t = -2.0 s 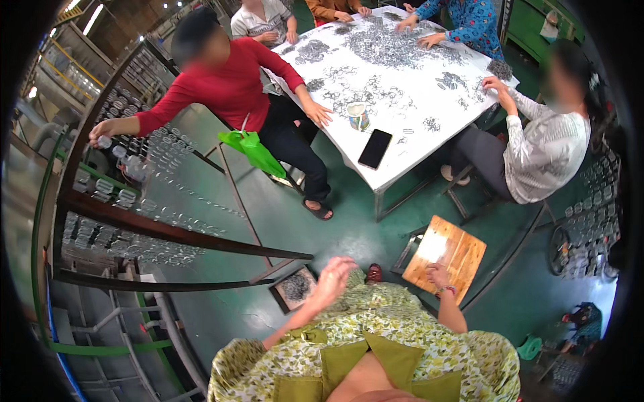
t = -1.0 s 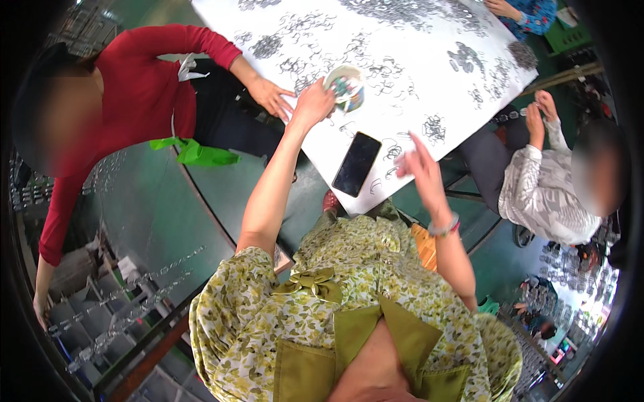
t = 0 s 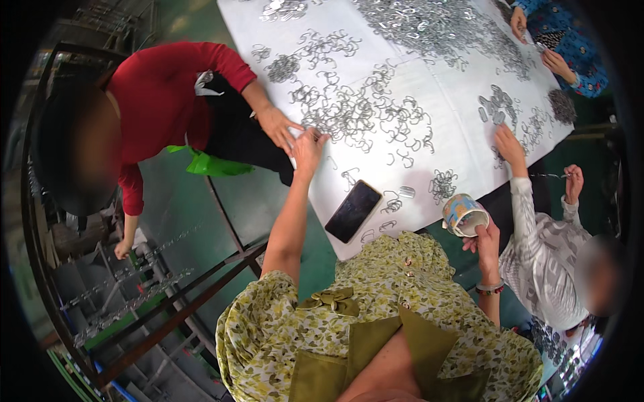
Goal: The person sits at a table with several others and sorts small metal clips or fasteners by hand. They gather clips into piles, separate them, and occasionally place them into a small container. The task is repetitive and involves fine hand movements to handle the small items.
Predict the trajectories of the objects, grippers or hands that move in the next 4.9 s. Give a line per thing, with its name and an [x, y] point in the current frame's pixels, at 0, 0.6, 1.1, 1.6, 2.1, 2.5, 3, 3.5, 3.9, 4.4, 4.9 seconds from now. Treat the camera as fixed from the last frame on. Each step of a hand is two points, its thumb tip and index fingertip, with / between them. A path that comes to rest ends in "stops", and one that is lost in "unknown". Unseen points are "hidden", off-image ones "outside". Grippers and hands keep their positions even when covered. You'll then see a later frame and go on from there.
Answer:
colorful patterned paper cup: [465, 216] [465, 220] [486, 236] [488, 237] [489, 229] [500, 230] [494, 227] [497, 224] [496, 221] [421, 144] [386, 142]
loose pile of metal wire hooks: [354, 113] [360, 114] [352, 100] [344, 111] [325, 113] [352, 97] stops
left hand: [327, 137]/[317, 137] [414, 169]/[425, 148] [374, 111]/[379, 95] [435, 109]/[425, 87] [375, 88]/[372, 80] [402, 75]/[401, 74] [377, 168]/[389, 156] [336, 156]/[338, 153] [346, 184]/[349, 179] [382, 145]/[378, 140] [373, 140]/[368, 135]
right hand: [478, 225]/[473, 207] [480, 229]/[476, 209] [496, 249]/[497, 231] [499, 247]/[499, 229] [501, 240]/[498, 222] [511, 241]/[507, 230] [504, 236]/[502, 220] [507, 233]/[503, 225] [508, 230]/[506, 210] [431, 140]/[427, 147] [464, 162]/[472, 147]

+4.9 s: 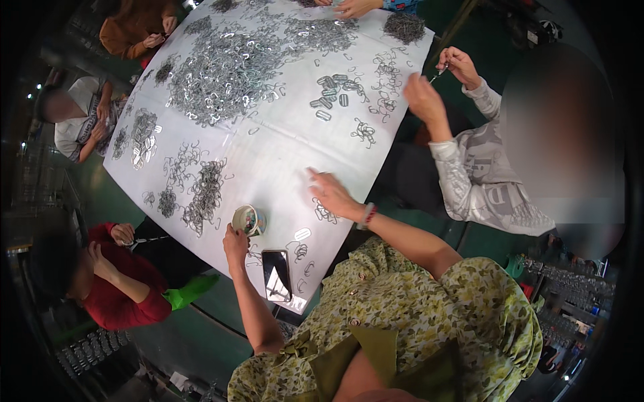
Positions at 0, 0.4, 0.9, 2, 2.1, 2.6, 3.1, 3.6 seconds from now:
colorful patterned paper cup: [249, 221] [243, 221] [234, 221] stops
handful of flat oval metal buckles: [335, 93] [335, 93] [335, 93] [308, 120] [307, 121] [325, 138] [362, 173] [325, 137]
left hand: [238, 228]/[234, 226] [268, 209]/[267, 193] [308, 142]/[302, 127] [311, 126]/[307, 108] [310, 123]/[306, 109] [327, 130]/[326, 121] [335, 119]/[339, 105] [305, 126]/[314, 123]
right hand: [310, 192]/[311, 170] [368, 211]/[364, 195] [371, 210]/[360, 199] [370, 215]/[362, 209] [364, 212]/[356, 206] [341, 117]/[329, 120] [358, 151]/[347, 157] [323, 135]/[316, 120]

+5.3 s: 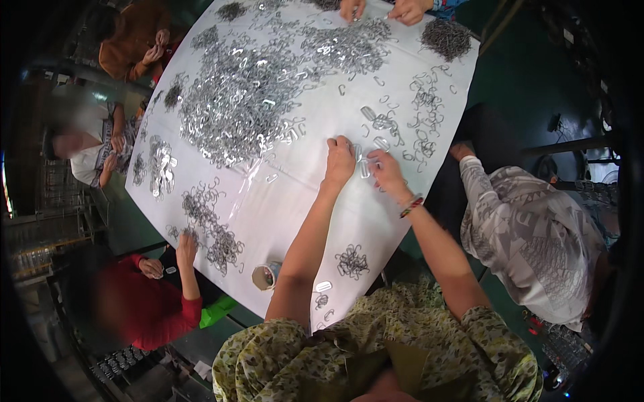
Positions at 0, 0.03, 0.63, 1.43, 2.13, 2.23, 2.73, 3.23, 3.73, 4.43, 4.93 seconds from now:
handful of flat oval metal buckles: [368, 164] [365, 162] [366, 170] [400, 149] [346, 192] [342, 188] [265, 196] [162, 167] stops
left hand: [350, 156]/[344, 144] [353, 153]/[346, 142] [341, 167]/[336, 154] [363, 126]/[362, 111] [327, 176]/[345, 172] [313, 173]/[337, 165] [240, 202]/[239, 189] [140, 190]/[147, 178] [305, 156]/[297, 134] [357, 106]/[337, 90] [400, 114]/[390, 93]
right hand: [367, 168]/[368, 158] [366, 167]/[367, 157] [362, 168]/[361, 159] [394, 143]/[392, 140] [383, 124]/[381, 114] [363, 136]/[361, 126] [287, 206]/[267, 190] [356, 257]/[343, 243] [374, 255]/[365, 244] [386, 206]/[380, 195] [378, 237]/[371, 226]

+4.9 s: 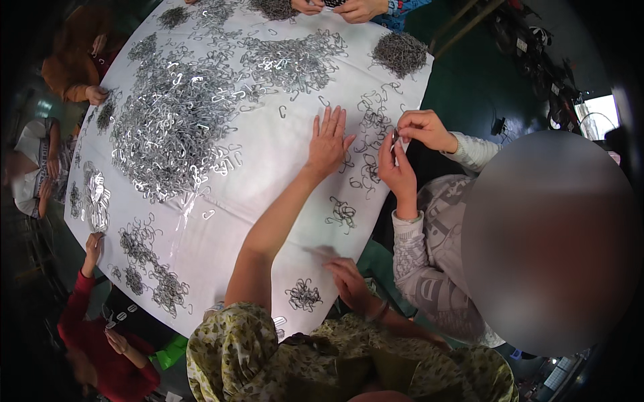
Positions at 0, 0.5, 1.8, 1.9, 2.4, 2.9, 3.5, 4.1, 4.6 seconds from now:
bunch of dark metal wire hooks: [370, 139] [370, 139] [370, 139] [370, 139] [362, 146] [348, 146] [351, 163] [322, 197] [306, 203]
left hand: [352, 135]/[342, 110] [319, 80]/[343, 89] [257, 169]/[260, 152] [310, 157]/[309, 134] [359, 132]/[348, 103] [348, 124]/[354, 112] [355, 151]/[359, 140] [321, 160]/[325, 142] [314, 215]/[311, 198]
right hand: [335, 275]/[327, 265] [342, 277]/[334, 272] [310, 299]/[295, 295] [317, 291]/[302, 287] [376, 142]/[396, 130] [351, 159]/[353, 144] [360, 143]/[363, 127] [362, 177]/[368, 161] [306, 198]/[308, 181]

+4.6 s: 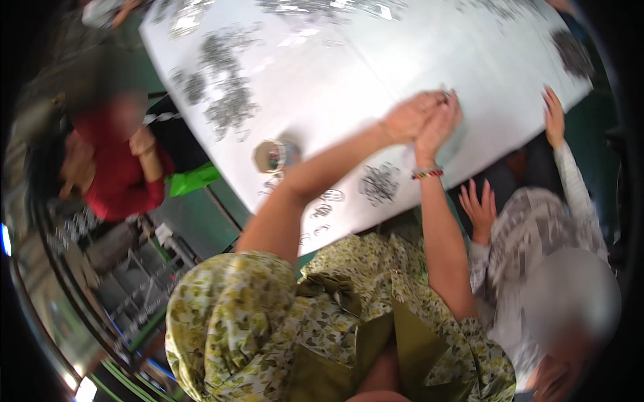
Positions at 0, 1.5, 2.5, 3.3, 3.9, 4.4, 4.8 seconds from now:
bunch of dark metal wire hooks: [439, 109] [391, 100] [440, 138] [430, 173] [405, 170] [416, 157] [432, 174]
left hand: [436, 126]/[446, 108] [389, 75]/[389, 79] [393, 110]/[384, 88] [348, 134]/[359, 127] [382, 154]/[384, 147] [369, 135]/[360, 137] [352, 127]/[346, 122]
right hand: [443, 104]/[451, 93] [423, 123]/[408, 110] [449, 118]/[439, 114] [434, 151]/[426, 148] [412, 145]/[402, 145] [421, 132]/[411, 132] [436, 150]/[429, 148]

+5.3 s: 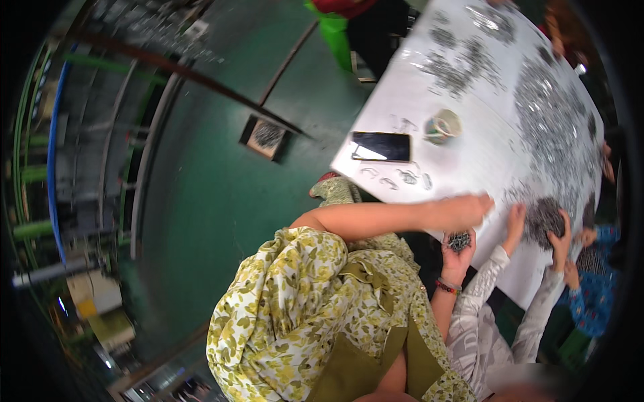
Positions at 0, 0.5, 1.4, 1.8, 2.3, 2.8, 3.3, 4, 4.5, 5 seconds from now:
bunch of dark metal wire hooks: [459, 240] [387, 164] [361, 148] [385, 156] [415, 176] [435, 169] [424, 142] [406, 153] [337, 129] [255, 155]
left hand: [471, 219]/[478, 208] [340, 137]/[353, 130] [346, 134]/[354, 140] [372, 132]/[389, 140] [426, 157]/[436, 156] [415, 148]/[436, 151] [416, 113]/[437, 115] [413, 146]/[427, 140] [323, 113]/[331, 107] [247, 151]/[251, 144]
right hand: [468, 228]/[464, 221] [399, 147]/[386, 144] [372, 136]/[363, 133] [395, 142]/[388, 139] [427, 159]/[421, 155] [455, 154]/[446, 151] [440, 125]/[426, 126] [395, 148]/[406, 140] [354, 108]/[348, 99] [269, 139]/[270, 136]

